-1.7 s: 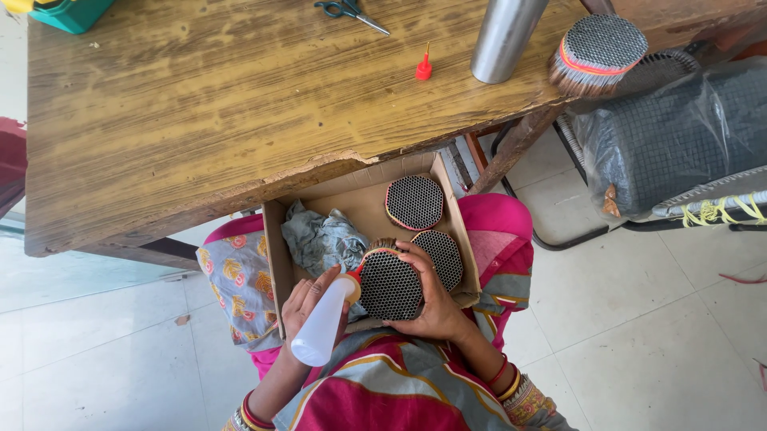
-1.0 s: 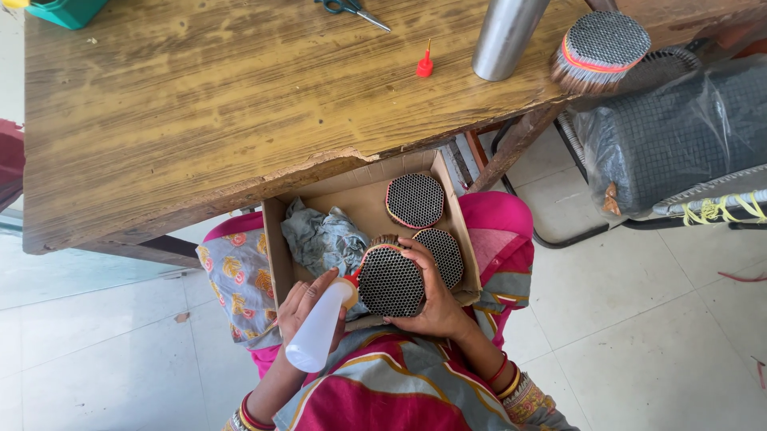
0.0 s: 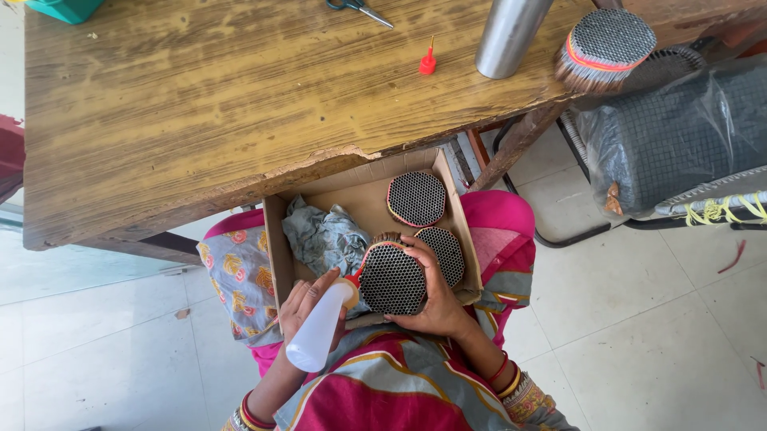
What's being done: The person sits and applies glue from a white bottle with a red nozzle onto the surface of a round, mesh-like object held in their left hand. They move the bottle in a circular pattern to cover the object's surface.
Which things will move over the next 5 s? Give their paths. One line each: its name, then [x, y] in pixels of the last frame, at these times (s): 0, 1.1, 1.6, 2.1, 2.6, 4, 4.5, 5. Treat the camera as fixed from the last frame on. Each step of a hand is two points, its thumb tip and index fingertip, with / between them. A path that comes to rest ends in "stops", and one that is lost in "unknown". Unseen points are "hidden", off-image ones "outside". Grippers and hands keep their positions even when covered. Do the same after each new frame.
round mesh-topped bristle bundle: [393, 279] [394, 276] [394, 278] [393, 278] [392, 278] [396, 252] [391, 257] [388, 253]
right hand: [388, 319]/[405, 250] [387, 315]/[409, 246] [387, 315]/[407, 248] [386, 315]/[406, 248] [386, 315]/[404, 249] [378, 283]/[426, 225] [375, 288]/[418, 231] [374, 286]/[413, 225]

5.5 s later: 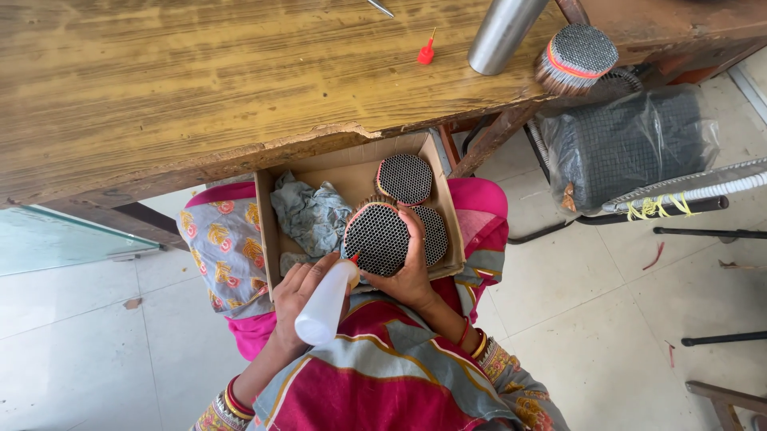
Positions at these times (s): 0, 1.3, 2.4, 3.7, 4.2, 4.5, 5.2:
white glue bottle with red nozzle: [326, 302] [358, 301] [320, 289] [333, 288] [322, 291] [287, 293] [325, 297]
left hand: [344, 281]/[339, 263] [375, 286]/[372, 252] [339, 262]/[333, 248] [353, 264]/[341, 234] [346, 266]/[334, 241] [311, 273]/[307, 244] [341, 275]/[329, 246]

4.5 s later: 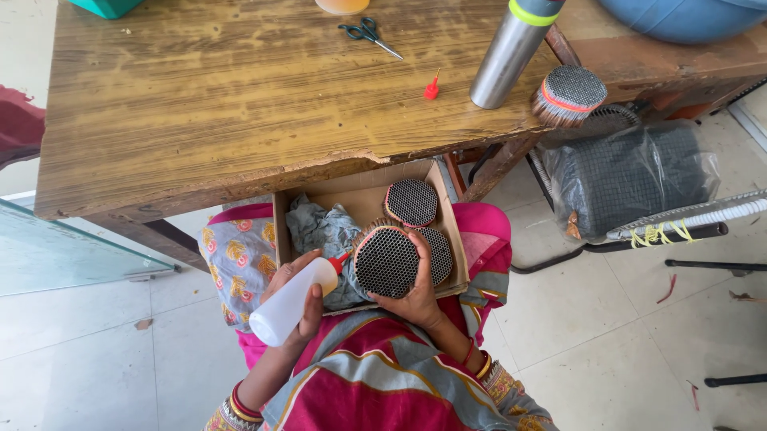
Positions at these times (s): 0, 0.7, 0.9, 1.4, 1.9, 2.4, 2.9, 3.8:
white glue bottle with red nozzle: [295, 300] [329, 308] [323, 314] [326, 310] [328, 302] [306, 309] [322, 312] [325, 308]
left hand: [318, 282]/[315, 256] [345, 288]/[335, 259] [346, 292]/[338, 271] [349, 291]/[339, 266] [347, 283]/[339, 265] [330, 288]/[322, 261] [345, 290]/[336, 265] [346, 288]/[336, 261]

